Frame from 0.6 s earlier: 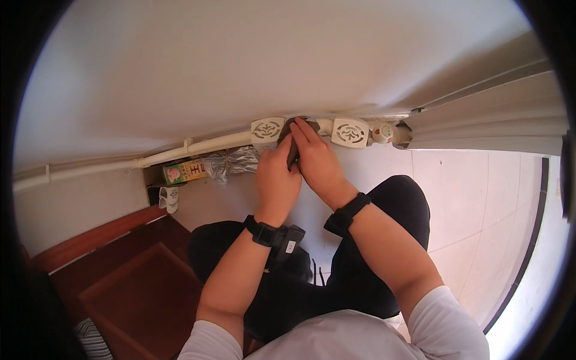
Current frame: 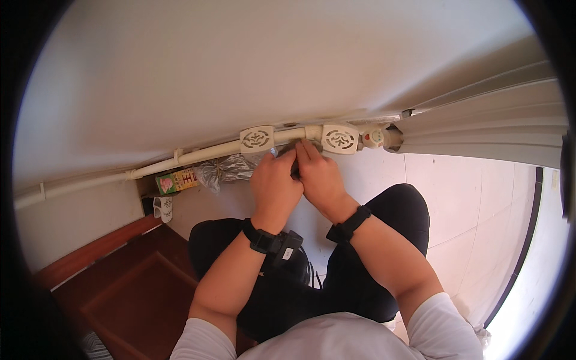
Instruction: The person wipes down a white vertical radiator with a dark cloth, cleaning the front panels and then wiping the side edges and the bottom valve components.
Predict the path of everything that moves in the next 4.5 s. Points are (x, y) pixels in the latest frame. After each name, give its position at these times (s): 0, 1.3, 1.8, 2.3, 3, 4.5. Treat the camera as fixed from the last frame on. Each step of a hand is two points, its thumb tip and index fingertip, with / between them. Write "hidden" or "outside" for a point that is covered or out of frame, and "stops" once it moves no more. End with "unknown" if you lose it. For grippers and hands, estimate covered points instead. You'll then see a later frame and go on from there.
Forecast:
dark cloth: (295, 157) (250, 140) (289, 146) (287, 132) (304, 158) (332, 180)
left hand: (292, 170)/(299, 149) (252, 165)/(244, 143) (285, 170)/(283, 147) (289, 158)/(286, 134) (298, 170)/(303, 148) (318, 186)/(327, 166)
right hand: (304, 170)/(300, 145) (255, 164)/(242, 140) (293, 164)/(285, 142) (295, 150)/(288, 131) (312, 169)/(309, 149) (335, 189)/(331, 167)

